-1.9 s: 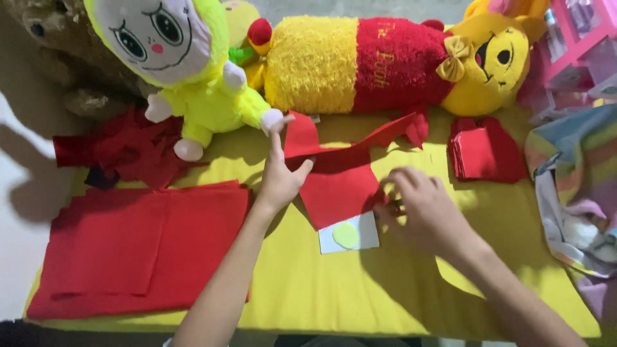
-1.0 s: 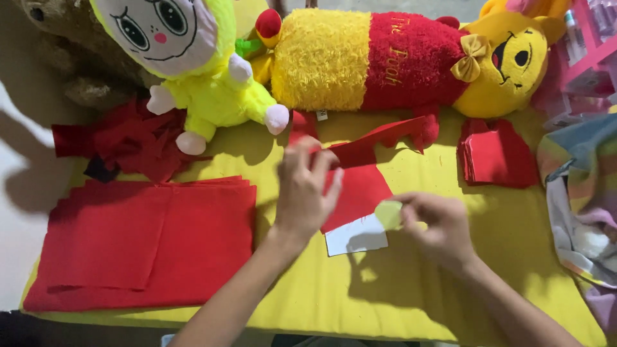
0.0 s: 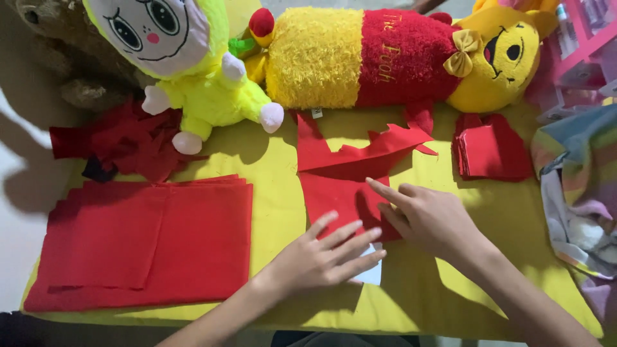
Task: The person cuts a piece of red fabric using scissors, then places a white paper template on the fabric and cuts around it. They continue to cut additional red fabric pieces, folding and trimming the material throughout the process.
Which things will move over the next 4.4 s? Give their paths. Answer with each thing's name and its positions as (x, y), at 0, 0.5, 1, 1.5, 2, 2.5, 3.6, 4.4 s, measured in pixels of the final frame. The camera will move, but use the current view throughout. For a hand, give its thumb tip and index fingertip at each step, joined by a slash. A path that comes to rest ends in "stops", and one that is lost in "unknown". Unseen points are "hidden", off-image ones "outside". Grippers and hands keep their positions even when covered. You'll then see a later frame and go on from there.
red fabric piece with jagged edge: (347, 178) (351, 159) (340, 163) stops
white paper template: (368, 265) (347, 195) (348, 194) (363, 205) (357, 208) (365, 207) stops
left hand: (366, 274)/(383, 251) (360, 222)/(364, 194) (371, 235)/(366, 193) (370, 225)/(371, 182) (367, 235)/(359, 179) (377, 232)/(363, 178) (375, 231)/(373, 194) (373, 232)/(371, 201)
right hand: (381, 209)/(369, 181) (394, 195)/(381, 168) (385, 217)/(389, 214) (391, 205)/(393, 187) (383, 210)/(375, 187) (389, 193)/(378, 179) (399, 182)/(397, 176) (392, 184)/(384, 177)

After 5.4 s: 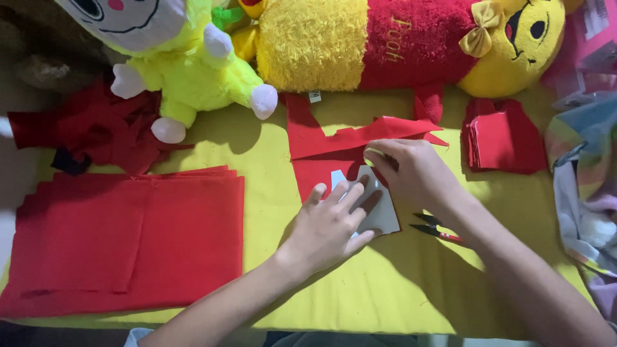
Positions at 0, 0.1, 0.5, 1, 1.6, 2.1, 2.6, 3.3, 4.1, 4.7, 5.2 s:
yellow-green tailor's chalk: (372, 154) (369, 157) (362, 161) (361, 152) (358, 164) (356, 162) (355, 160) (349, 160) (343, 160) (321, 169) hidden
left hand: (376, 234)/(355, 218) (376, 233)/(356, 217) (377, 235)/(354, 221) (379, 231)/(366, 213) (367, 238)/(355, 231) (353, 232)/(347, 238) (351, 229)/(380, 197) (353, 232)/(378, 198) (354, 224)/(373, 201) (359, 226)/(370, 204) (366, 228)/(371, 207)
right hand: (369, 156)/(366, 149) (370, 156)/(365, 153) (360, 162)/(367, 166) (358, 155)/(357, 153) (382, 170)/(356, 167) (366, 184)/(351, 180) (359, 162)/(352, 158) (353, 183)/(346, 178) (344, 157)/(360, 172) (327, 170)/(316, 170) (329, 177)/(324, 176)

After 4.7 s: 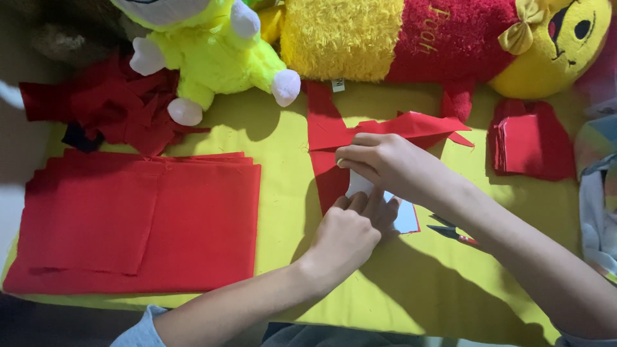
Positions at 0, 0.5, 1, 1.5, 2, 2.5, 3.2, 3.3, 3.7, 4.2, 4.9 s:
white paper template: (388, 202) (387, 201) (386, 204) (397, 216) (383, 197) (382, 194) (383, 203) (382, 203) (377, 202) (368, 210) (367, 210)
yellow-green tailor's chalk: (342, 162) hidden hidden hidden (394, 152) (415, 215) (412, 216) (411, 216) hidden hidden hidden
left hand: (376, 222)/(389, 200) (383, 225)/(389, 203) (386, 228)/(385, 208) (384, 230)/(386, 204) (380, 222)/(394, 196) (384, 224)/(395, 195) (363, 219)/(385, 184) (360, 226)/(385, 180) (358, 230)/(388, 165) (352, 236)/(386, 164) (344, 232)/(384, 164)
right hand: (349, 163)/(337, 162) (351, 170)/(345, 169) (359, 165)/(356, 165) (341, 195)/(348, 198) (402, 135)/(389, 131) (420, 210)/(411, 204) (414, 217)/(413, 211) (413, 217)/(413, 211) (397, 205)/(396, 201) (361, 214)/(348, 202) (364, 208)/(367, 201)

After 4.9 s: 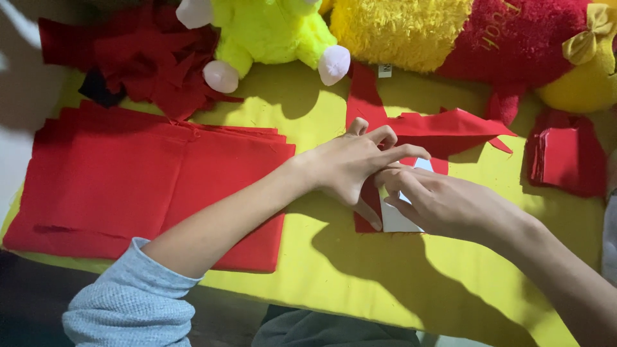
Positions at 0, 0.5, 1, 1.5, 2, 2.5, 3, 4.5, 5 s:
white paper template: (403, 204) (410, 191) (415, 190) (416, 197) (419, 197) (419, 198) (421, 201) (593, 155) (603, 158)
yellow-green tailor's chalk: hidden hidden hidden (392, 249) (479, 204) hidden hidden (515, 211) (515, 211)
left hand: (375, 224)/(429, 159) (378, 228)/(420, 158) (378, 234)/(424, 161) (374, 236)/(423, 160) (376, 235)/(436, 154) (390, 234)/(436, 159) (401, 242)/(429, 159) (552, 185)/(567, 162) (587, 154)/(595, 136)
right hand: (396, 202)/(401, 195) (397, 212)/(393, 207) (395, 237)/(395, 226) (402, 260)/(397, 251) (454, 202)/(466, 192) (417, 216)/(448, 179) (414, 223)/(446, 170) outside outside

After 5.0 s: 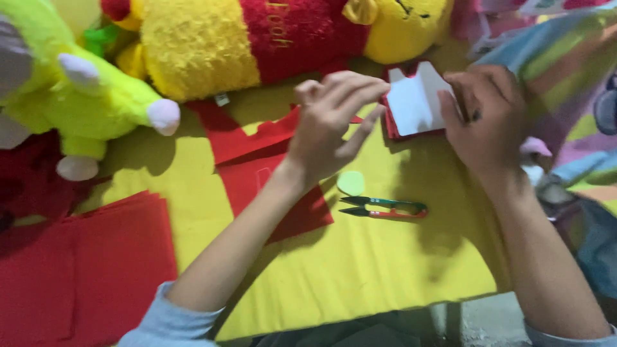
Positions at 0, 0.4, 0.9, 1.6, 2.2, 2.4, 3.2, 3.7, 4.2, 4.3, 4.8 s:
red fabric piece with jagged edge: (260, 173) (260, 173) (266, 180) (260, 171) (274, 160) (278, 167) (271, 176) (254, 150) (262, 152) stops
green and orange thread snips: (384, 207) (386, 211) (328, 160) (334, 143) (339, 134) (338, 142) (331, 148) (298, 161) (303, 171) stops
left hand: (380, 112)/(383, 91) (253, 179)/(215, 200) (244, 192)/(212, 183) (220, 185)/(184, 167) (260, 164)/(264, 150) (269, 174)/(259, 144) (275, 183)/(236, 122) (255, 158)/(235, 140) (267, 168)/(249, 149) (270, 172)/(250, 151) (273, 172)/(252, 152)
right hand: (444, 91)/(449, 84) (389, 228)/(391, 207) (322, 179)/(334, 154) (318, 146)/(319, 152) (317, 143)/(318, 138) (314, 153)/(314, 143) (305, 157)/(307, 149) (308, 166)/(288, 162) (304, 176)/(289, 174) (304, 174)/(293, 180) (309, 174)/(295, 181)

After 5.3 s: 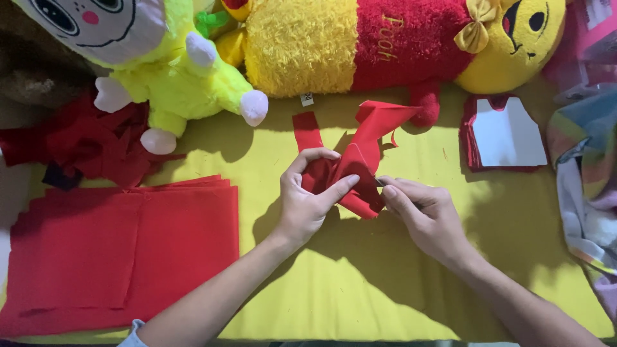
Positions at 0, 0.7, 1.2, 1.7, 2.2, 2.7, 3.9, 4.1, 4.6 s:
red fabric piece with jagged edge: (359, 162) (358, 161) (356, 163) (357, 163) (357, 163) (359, 164) (365, 172) (369, 175) (370, 176)
left hand: (360, 182)/(340, 158) (360, 180)/(339, 159) (360, 180)/(339, 156) (360, 180)/(340, 158) (362, 181)/(340, 159) (362, 182)/(340, 161) (370, 191)/(348, 168) (372, 196)/(352, 172) (375, 199)/(357, 174)
right hand: (389, 191)/(371, 192) (388, 189)/(379, 210) (390, 189)/(377, 203) (387, 190)/(372, 203) (386, 190)/(370, 198) (383, 187)/(379, 215) (386, 185)/(383, 218) (389, 184)/(388, 222) (391, 184)/(390, 222)

